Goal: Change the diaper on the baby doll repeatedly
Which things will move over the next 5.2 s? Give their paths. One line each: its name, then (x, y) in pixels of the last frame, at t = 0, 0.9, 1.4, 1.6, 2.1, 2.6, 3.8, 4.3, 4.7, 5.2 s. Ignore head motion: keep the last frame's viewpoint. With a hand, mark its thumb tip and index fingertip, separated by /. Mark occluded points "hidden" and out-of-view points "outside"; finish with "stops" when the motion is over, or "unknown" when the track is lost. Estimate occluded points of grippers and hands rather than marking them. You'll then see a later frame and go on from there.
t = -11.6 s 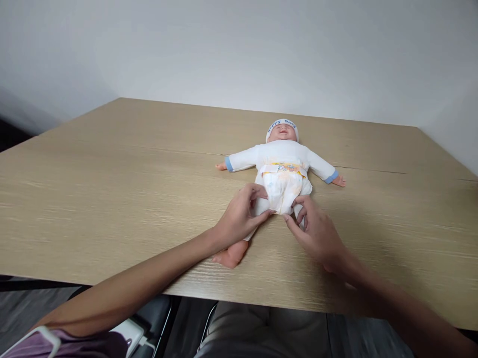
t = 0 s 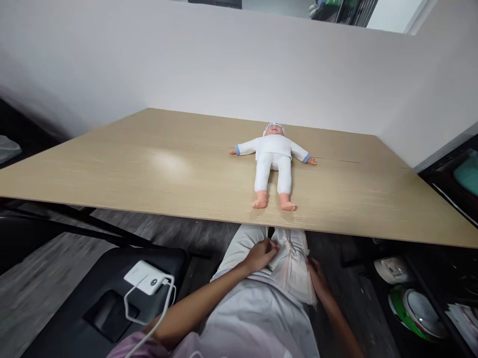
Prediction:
baby doll in white clothes: (274, 156) (274, 156) (274, 156) (274, 156) (274, 156) (274, 156) (265, 135) (265, 135) (270, 142) (271, 154)
white disposable diaper: (291, 266) (275, 266) (268, 264) (269, 265) (267, 262) (265, 254) (267, 192) (267, 185) (267, 178) (267, 178)
left hand: (282, 246)/(276, 252) (269, 266)/(271, 242) (264, 256)/(265, 247) (265, 258)/(266, 248) (244, 247)/(246, 247) (257, 191)/(284, 185) (278, 142)/(286, 129) (277, 147)/(288, 136) (274, 169)/(285, 158) (244, 185)/(259, 185)

